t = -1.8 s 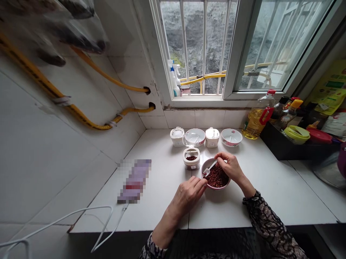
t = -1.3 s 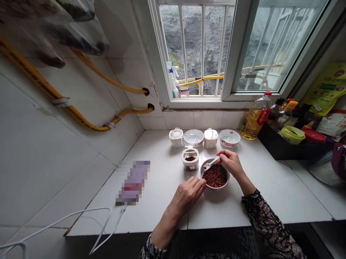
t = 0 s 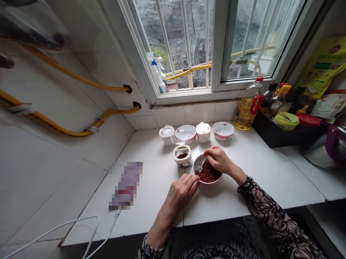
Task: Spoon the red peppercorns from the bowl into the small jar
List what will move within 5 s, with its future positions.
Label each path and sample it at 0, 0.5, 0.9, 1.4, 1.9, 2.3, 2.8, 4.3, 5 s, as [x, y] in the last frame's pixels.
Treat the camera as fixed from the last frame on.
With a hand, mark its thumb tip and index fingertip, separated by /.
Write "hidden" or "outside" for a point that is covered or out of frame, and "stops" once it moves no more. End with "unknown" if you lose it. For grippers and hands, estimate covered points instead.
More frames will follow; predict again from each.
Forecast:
small white plastic spoon: [202, 165] [204, 164] [204, 165] [204, 166] [198, 149] [196, 150] [204, 165] [207, 162] [205, 159]
right hand: [208, 155]/[203, 159] [211, 153]/[207, 155] [210, 154]/[205, 158] [210, 155]/[206, 157] [207, 143]/[205, 145] [208, 147]/[202, 149] [210, 155]/[206, 159] [213, 152]/[209, 156] [214, 149]/[210, 151]

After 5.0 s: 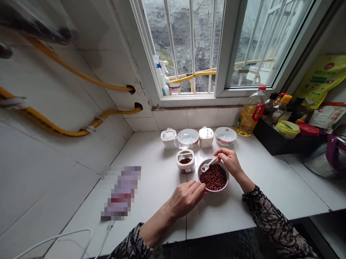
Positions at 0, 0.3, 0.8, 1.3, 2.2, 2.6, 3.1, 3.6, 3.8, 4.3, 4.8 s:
small white plastic spoon: [209, 165] [193, 156] [208, 170] [210, 169] [208, 161] [190, 159] [208, 176] [210, 171] [210, 170] [197, 154] [210, 163]
right hand: [218, 155]/[214, 156] [205, 154]/[200, 154] [214, 161]/[210, 165] [217, 158]/[213, 162] [217, 153]/[214, 154] [204, 158]/[196, 161] [212, 164]/[209, 170] [216, 158]/[212, 163] [216, 158]/[213, 163] [209, 151]/[205, 151] [219, 153]/[214, 157]

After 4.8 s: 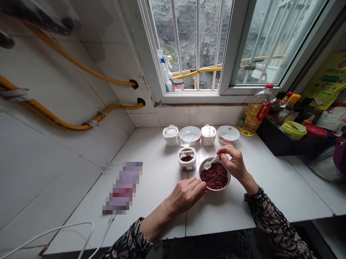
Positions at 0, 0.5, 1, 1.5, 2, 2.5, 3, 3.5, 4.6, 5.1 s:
small white plastic spoon: [211, 162] [210, 171] [211, 169] [208, 159] [199, 154] [209, 172] [212, 167] [203, 156] [209, 172] [211, 167]
right hand: [221, 152]/[216, 156] [216, 160]/[212, 165] [219, 158]/[214, 160] [217, 151]/[214, 152] [213, 153]/[206, 154] [215, 161]/[210, 166] [220, 157]/[216, 159] [213, 151]/[209, 152] [216, 161]/[212, 165] [220, 157]/[216, 159]

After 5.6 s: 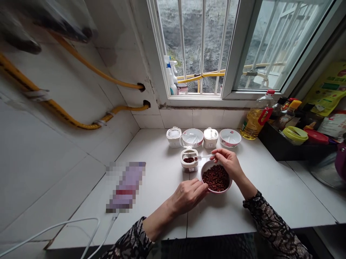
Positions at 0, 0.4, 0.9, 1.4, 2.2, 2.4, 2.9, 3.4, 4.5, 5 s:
small white plastic spoon: [203, 157] [199, 157] [211, 176] [214, 169] [207, 157] [215, 171] [212, 177] [214, 171] [214, 172] [205, 156]
right hand: [214, 153]/[211, 154] [213, 158]/[206, 158] [216, 166]/[211, 170] [222, 159]/[218, 162] [218, 154]/[213, 155] [221, 161]/[216, 166] [217, 165]/[214, 170] [221, 160]/[218, 163] [220, 160]/[217, 165] [216, 153]/[212, 152]

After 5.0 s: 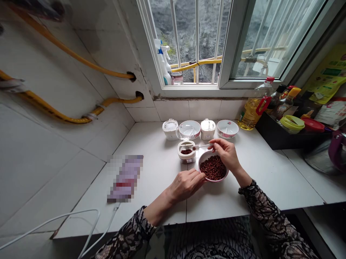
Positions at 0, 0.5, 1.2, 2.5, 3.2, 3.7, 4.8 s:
small white plastic spoon: [202, 147] [210, 159] [211, 160] [207, 166] [211, 158] [198, 144] [209, 163]
right hand: [213, 144]/[209, 143] [219, 149]/[214, 153] [219, 151]/[215, 153] [213, 156]/[209, 161] [220, 149]/[216, 151] [209, 145]/[204, 144] [216, 153]/[212, 156]

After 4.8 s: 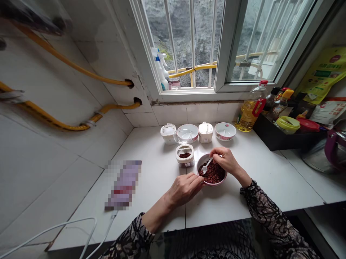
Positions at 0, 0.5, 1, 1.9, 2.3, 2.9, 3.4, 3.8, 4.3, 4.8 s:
small white plastic spoon: [207, 165] [206, 154] [204, 154] [209, 162] [194, 149] [207, 162] [208, 163] [205, 155] [198, 151] [206, 166]
right hand: [214, 156]/[210, 159] [215, 148]/[211, 149] [214, 149]/[209, 150] [218, 153]/[214, 155] [206, 148]/[201, 148] [212, 155]/[209, 159] [217, 154]/[212, 156] [213, 148]/[210, 150] [209, 150]/[203, 151] [212, 157]/[208, 161]

